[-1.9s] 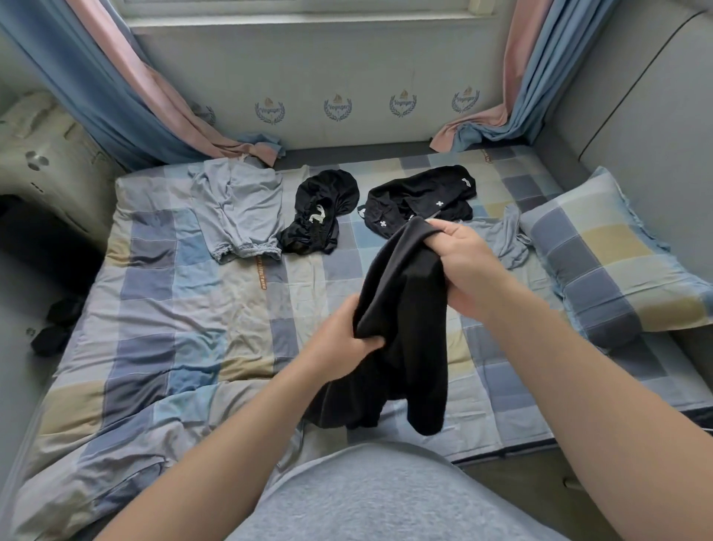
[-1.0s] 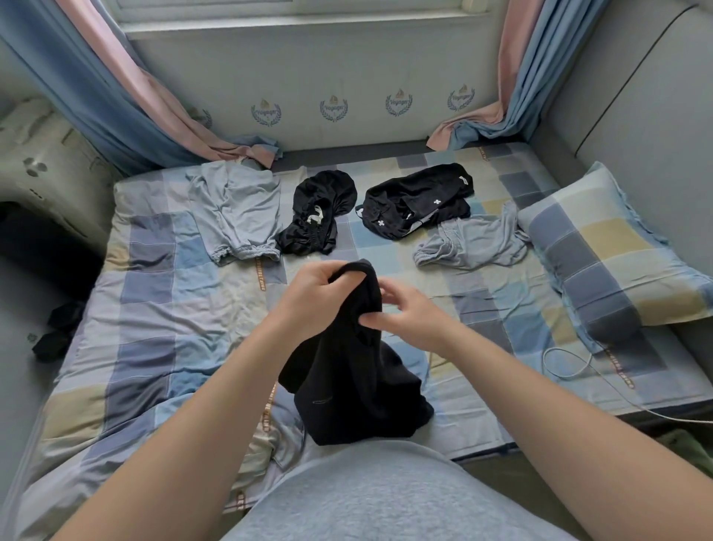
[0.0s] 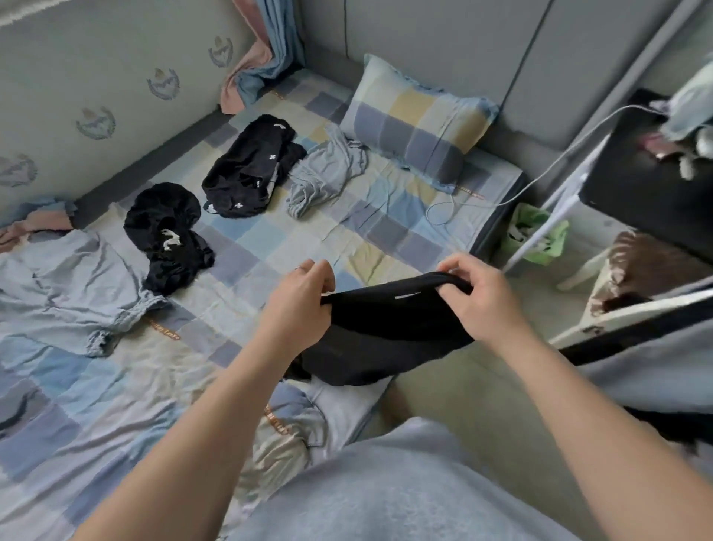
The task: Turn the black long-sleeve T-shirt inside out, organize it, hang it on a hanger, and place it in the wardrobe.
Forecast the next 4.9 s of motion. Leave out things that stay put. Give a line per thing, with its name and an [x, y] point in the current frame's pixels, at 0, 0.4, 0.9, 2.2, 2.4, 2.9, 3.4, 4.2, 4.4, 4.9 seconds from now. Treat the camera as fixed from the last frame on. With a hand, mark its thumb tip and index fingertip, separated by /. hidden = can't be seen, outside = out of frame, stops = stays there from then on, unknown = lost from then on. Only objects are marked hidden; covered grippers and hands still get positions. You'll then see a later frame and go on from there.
black long-sleeve T-shirt: [384, 329] [480, 420] outside hidden hidden hidden hidden hidden hidden hidden
left hand: [313, 304]/[328, 291] [424, 356]/[435, 376] outside unknown
right hand: [441, 284]/[435, 279] [636, 461]/[610, 440] outside unknown

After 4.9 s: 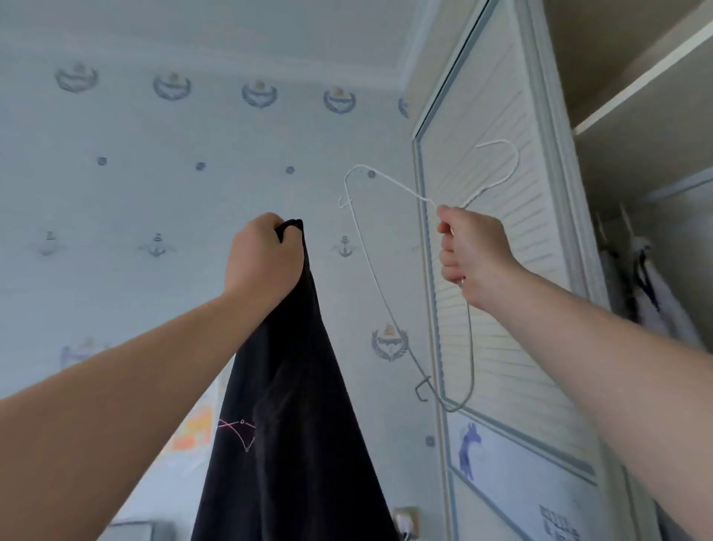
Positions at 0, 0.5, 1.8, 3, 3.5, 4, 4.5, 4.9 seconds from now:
black long-sleeve T-shirt: [292, 407] outside hidden hidden hidden hidden hidden hidden
white wire hanger: [418, 268] [159, 390] hidden hidden hidden hidden hidden hidden
left hand: [281, 228]/[284, 246] outside unknown
right hand: [438, 218]/[449, 229] [211, 331]/[234, 362] unknown

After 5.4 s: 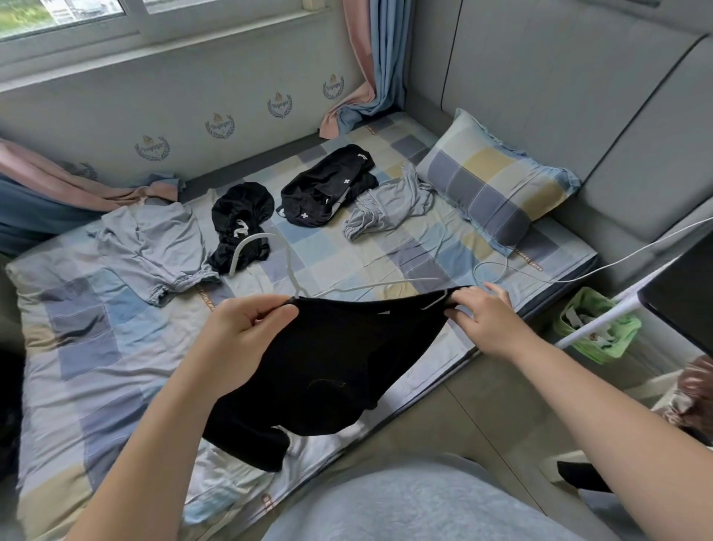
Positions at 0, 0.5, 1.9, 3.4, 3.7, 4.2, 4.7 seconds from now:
black long-sleeve T-shirt: [334, 363] [353, 378] [382, 370] [394, 348] [388, 341] [382, 345] [351, 346]
white wire hanger: [323, 290] [363, 287] [432, 272] [417, 258] [423, 237] [383, 242] [359, 255]
left hand: [295, 304]/[290, 325] [350, 310]/[348, 324] [298, 299]/[309, 299] [239, 260]/[263, 252] [241, 243]/[259, 231] [277, 258]/[284, 259] [255, 271]/[264, 265]
right hand: [446, 309]/[442, 310] [375, 303]/[379, 306] [426, 264]/[420, 278] [482, 275]/[482, 290] [485, 270]/[481, 287] [456, 293]/[456, 294] [482, 299]/[473, 291]

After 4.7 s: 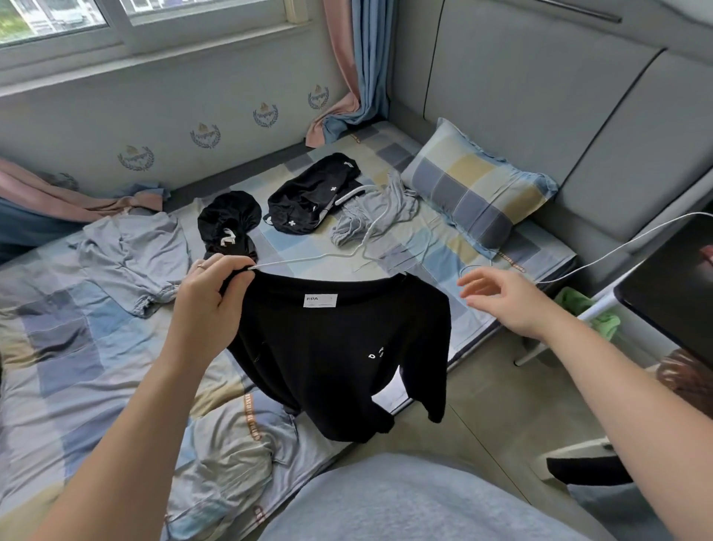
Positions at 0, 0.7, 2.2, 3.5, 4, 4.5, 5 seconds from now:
black long-sleeve T-shirt: [340, 346] [339, 349] outside hidden hidden hidden hidden
white wire hanger: [345, 257] [340, 249] outside hidden hidden hidden hidden
left hand: [243, 274]/[252, 268] [237, 270]/[247, 264] [697, 434]/outside unknown
right hand: [466, 297]/[457, 290] [463, 320]/[447, 322] outside unknown

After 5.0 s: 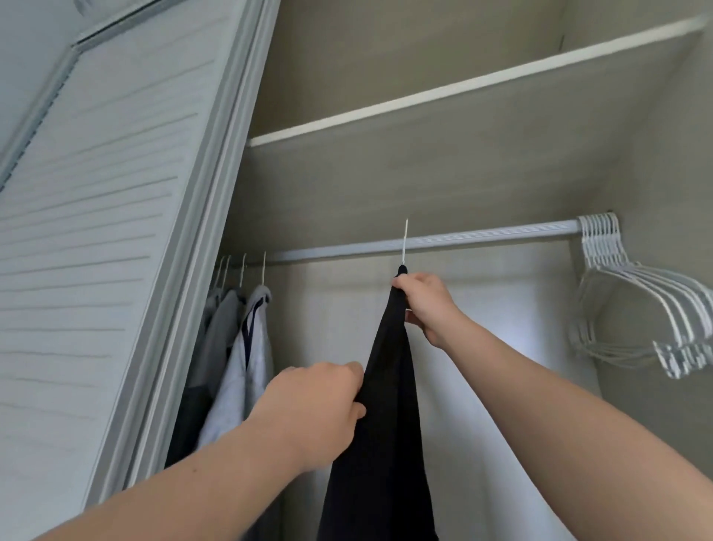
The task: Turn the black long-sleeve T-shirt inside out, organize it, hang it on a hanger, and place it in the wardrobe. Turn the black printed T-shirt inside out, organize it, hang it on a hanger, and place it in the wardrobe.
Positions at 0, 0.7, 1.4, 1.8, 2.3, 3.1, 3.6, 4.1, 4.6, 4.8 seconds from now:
black long-sleeve T-shirt: [384, 424] [400, 442] [331, 418] [274, 433] [262, 460] hidden hidden hidden hidden hidden
white wire hanger: [403, 259] [396, 285] [326, 286] [281, 288] [275, 297] hidden hidden hidden hidden hidden
left hand: [361, 396]/[341, 403] [395, 438]/[367, 422] [348, 434]/[317, 435] [267, 423]/[257, 437] [246, 440]/[231, 451] unknown
right hand: [395, 287]/[399, 288] [382, 328]/[390, 320] [332, 315]/[334, 315] [272, 316]/[273, 319] [256, 345]/[258, 324] unknown

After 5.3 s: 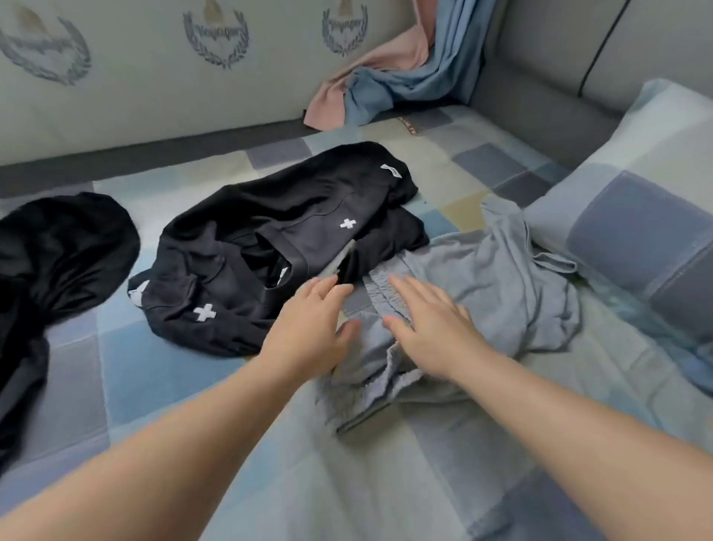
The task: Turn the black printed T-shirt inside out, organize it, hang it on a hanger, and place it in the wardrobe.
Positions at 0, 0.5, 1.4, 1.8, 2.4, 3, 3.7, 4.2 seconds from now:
black T-shirt with white cross prints: [278, 245] [276, 256] [323, 386] hidden hidden hidden hidden hidden
left hand: [355, 316]/[347, 280] [352, 252]/[351, 241] [321, 471]/[313, 445] unknown
right hand: [385, 312]/[390, 271] [393, 246]/[385, 229] [485, 395]/[456, 386] unknown

